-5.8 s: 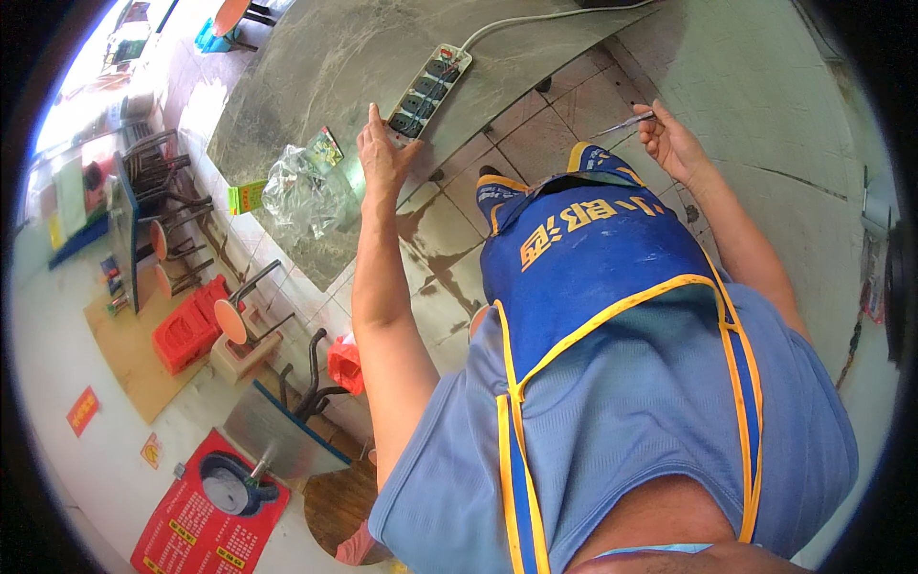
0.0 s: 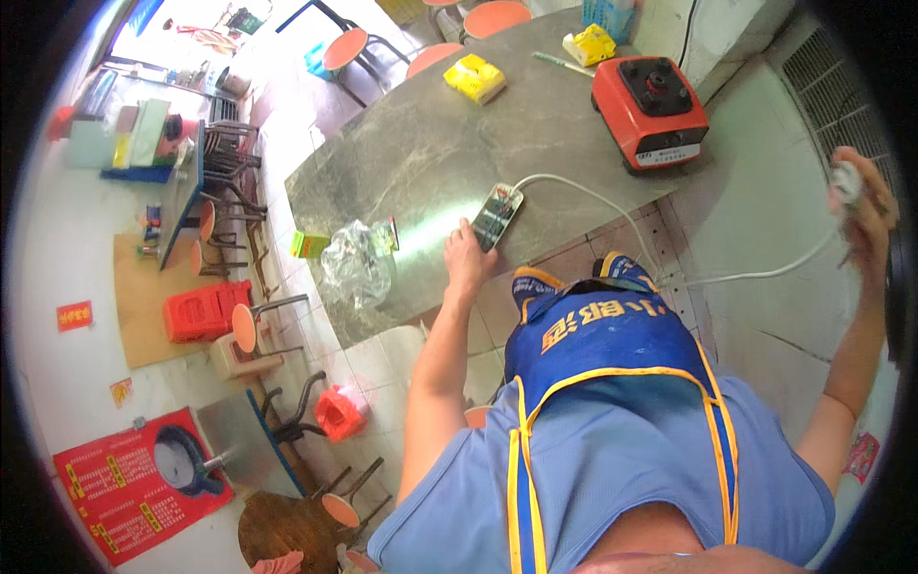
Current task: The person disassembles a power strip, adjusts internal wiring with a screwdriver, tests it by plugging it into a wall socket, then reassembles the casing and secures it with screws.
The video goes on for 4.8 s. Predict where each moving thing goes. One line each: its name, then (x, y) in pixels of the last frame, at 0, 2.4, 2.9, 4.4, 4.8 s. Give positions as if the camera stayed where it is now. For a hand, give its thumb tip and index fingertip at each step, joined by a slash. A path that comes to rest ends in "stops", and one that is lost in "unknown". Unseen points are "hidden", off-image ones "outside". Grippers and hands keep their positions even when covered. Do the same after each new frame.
white power strip with cord: (495, 218) (239, 462) (179, 378) (154, 157) (180, 115)
small screwdriver: (852, 241) hidden hidden hidden (187, 26)
left hand: (489, 252)/(460, 218) (246, 484)/(246, 453) (181, 400)/(185, 369) (152, 159)/(156, 152) (170, 124)/(178, 115)

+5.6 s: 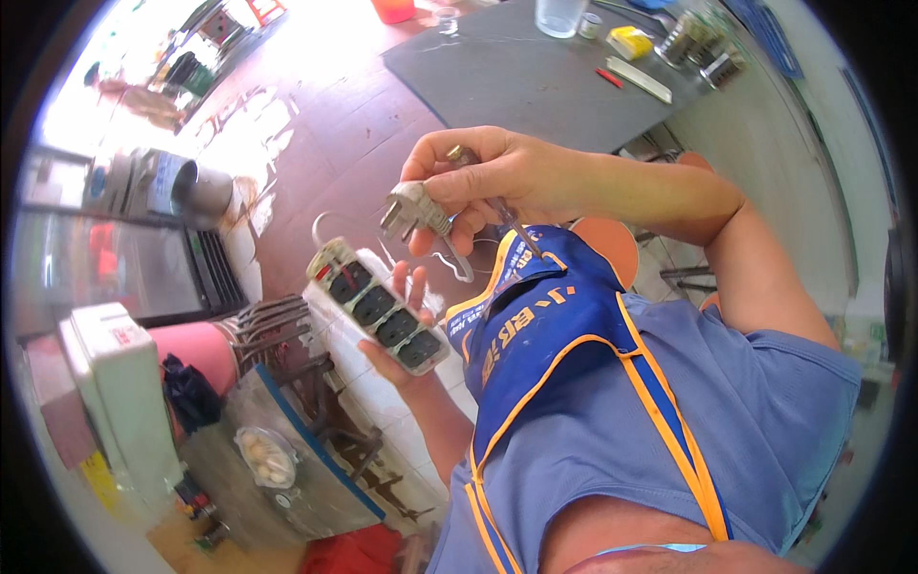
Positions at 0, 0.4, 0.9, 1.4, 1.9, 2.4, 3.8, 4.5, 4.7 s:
white power strip with cord: (377, 307) (430, 229) (447, 214) (393, 304) (421, 245) (429, 241) (443, 226) (446, 222) (460, 233)
small screwdriver: (496, 202) (479, 147) (516, 123) (537, 105) hidden hidden (475, 175) (500, 170) (486, 170)
stained white power strip back cover: (638, 79) (638, 79) (638, 79) (625, 92) (612, 106) (596, 105) (451, 211) (460, 218) (463, 231)
left hand: (355, 344)/(366, 273) (414, 256)/(447, 212) (426, 241)/(446, 201) (388, 331)/(368, 286) (413, 266)/(398, 217) (424, 256)/(408, 209) (420, 231)/(430, 190) (476, 219)/(443, 191) (466, 229)/(443, 192)
right hand: (428, 174)/(407, 187) (442, 119)/(433, 129) (480, 125)/(476, 128) (517, 112)/(501, 108) (607, 107)/(609, 84) (615, 124)/(599, 90) (448, 193)/(430, 185) (437, 174)/(433, 175) (420, 171)/(419, 182)

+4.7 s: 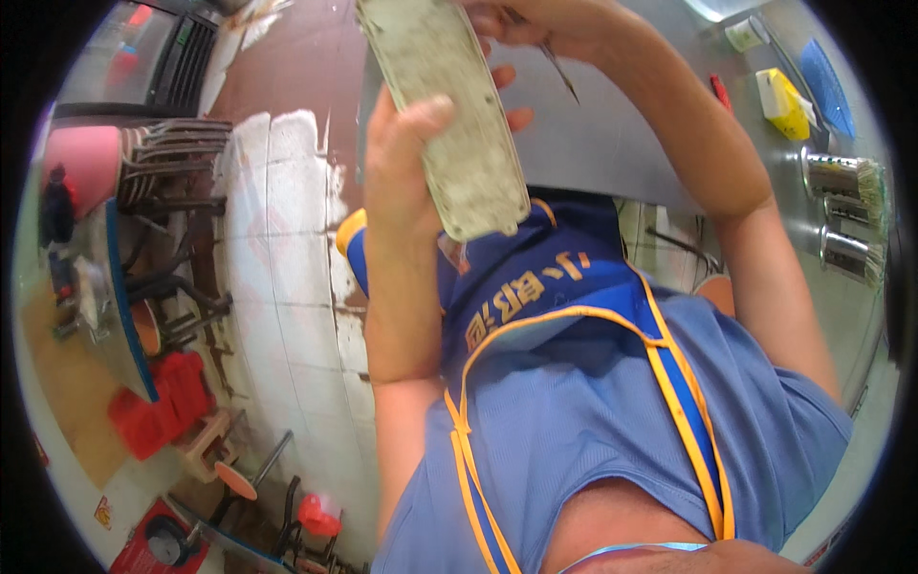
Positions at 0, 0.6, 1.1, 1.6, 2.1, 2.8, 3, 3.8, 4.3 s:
white power strip with cord: (442, 115) (355, 100) (380, 117) (404, 137) (461, 157) (462, 156) (466, 154) (473, 152) (457, 155)
small screwdriver: (548, 55) (566, 166) (545, 189) (560, 200) (587, 111) (613, 3) (545, 15) outside hidden
stained white power strip back cover: (449, 115) (357, 100) (384, 123) (397, 146) (441, 173) (452, 169) (458, 166) (467, 162) (448, 168)
small metal screw: (598, 20) (598, 20) (598, 20) (598, 20) (598, 20) (550, 16) (480, 36) hidden hidden
left hand: (447, 99)/(454, 37) (327, 85)/(354, 45) (404, 118)/(369, 58) (429, 138)/(416, 90) (475, 153)/(451, 114) (481, 161)/(475, 119) (487, 156)/(478, 116) (491, 153)/(482, 115) (452, 141)/(475, 115)
right hand: outside/(432, 15) (433, 125)/(457, 159) (468, 207)/(474, 209) (541, 220)/(545, 221) (609, 22)/(609, 21) (570, 18)/(572, 22) (501, 33)/(497, 36) outside (586, 11)/(589, 12)

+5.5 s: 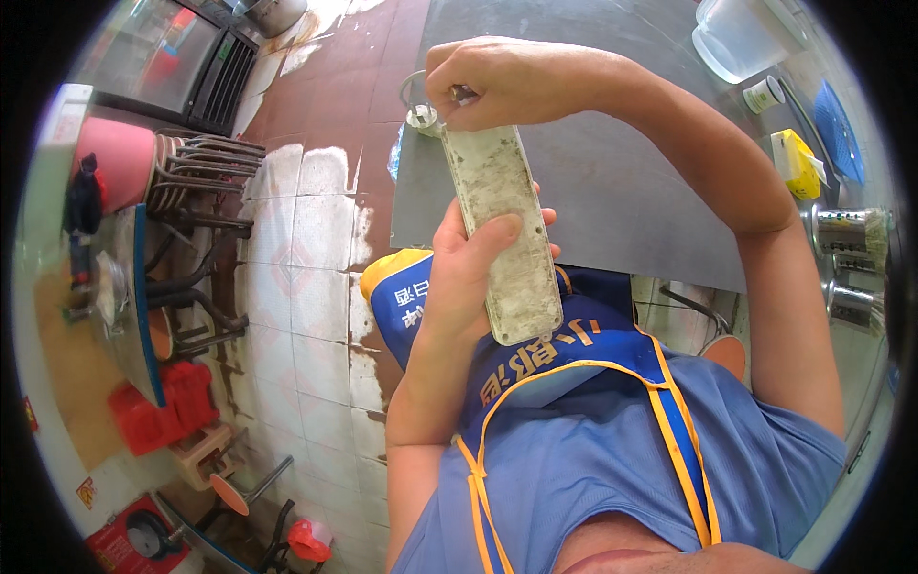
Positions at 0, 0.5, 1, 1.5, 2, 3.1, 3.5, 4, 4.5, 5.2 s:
small screwdriver: (463, 95) (503, 44) (534, 86) (619, 35) hidden (575, 200) (575, 199) (581, 169) (616, 212) (624, 80)
small metal screw: (618, 93) (618, 93) (618, 93) (618, 93) (612, 88) (527, 217) (530, 217) (530, 219) (513, 214) (511, 220)
left hand: (516, 218)/(520, 183) (509, 216)/(513, 179) (501, 220)/(506, 182) (494, 225)/(506, 186) (490, 223)/(500, 183) (496, 210)/(506, 179) (499, 209)/(507, 180) (501, 207)/(508, 179) (475, 201)/(504, 179) (475, 202)/(501, 180)
right hand: (457, 116)/(463, 114) (470, 81)/(477, 80) (490, 117)/(498, 117) (592, 48)/(596, 51) (617, 87)/(625, 89) (538, 217)/(539, 209) (546, 214)/(547, 206) (540, 203)/(545, 197) (578, 198)/(547, 192) (601, 80)/(593, 67)

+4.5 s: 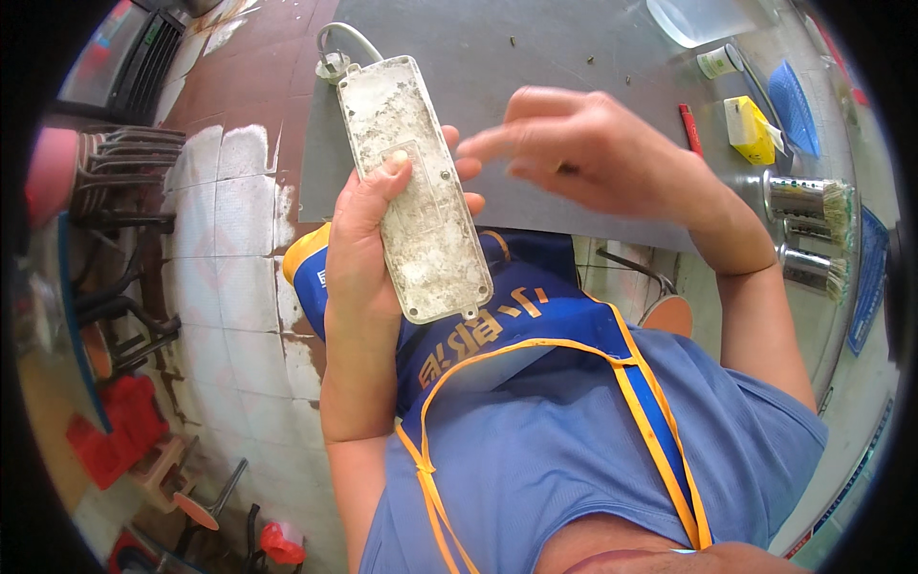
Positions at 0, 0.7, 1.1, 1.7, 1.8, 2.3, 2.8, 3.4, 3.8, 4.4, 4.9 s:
white power strip with cord: (415, 189) (414, 188) (410, 189) (430, 182) (430, 187) (439, 188) (441, 193) (419, 182) (401, 187) (414, 184) (411, 183)
small screwdriver: (568, 168) (574, 32) (556, 52) (515, 102) (463, 160) (463, 174) (480, 174) (623, 28) (617, 44) (606, 71) (596, 95)
stained white power strip back cover: (415, 189) (414, 188) (410, 189) (430, 182) (430, 187) (439, 188) (441, 193) (419, 182) (401, 187) (414, 184) (411, 183)
small metal screw: (512, 40) (512, 40) (484, 75) (424, 162) (408, 188) (407, 193) (412, 190) (365, 182) stops
left hand: (399, 161)/(433, 136) (399, 161)/(430, 138) (368, 157)/(423, 142) (347, 149)/(439, 129) (341, 148)/(430, 121) (350, 139)/(435, 113) (356, 138)/(440, 116) (340, 144)/(423, 114) (328, 147)/(406, 116) (328, 139)/(424, 110) (327, 140)/(409, 107)
right hand: (522, 153)/(485, 146) (548, 31)/(540, 18) (518, 44)/(524, 42) (472, 132)/(476, 124) (427, 180)/(432, 169) (416, 197)/(415, 182) (427, 192)/(420, 184) (595, 39)/(586, 25) (592, 54)/(592, 50) (589, 54)/(594, 55) (571, 112)/(573, 112)

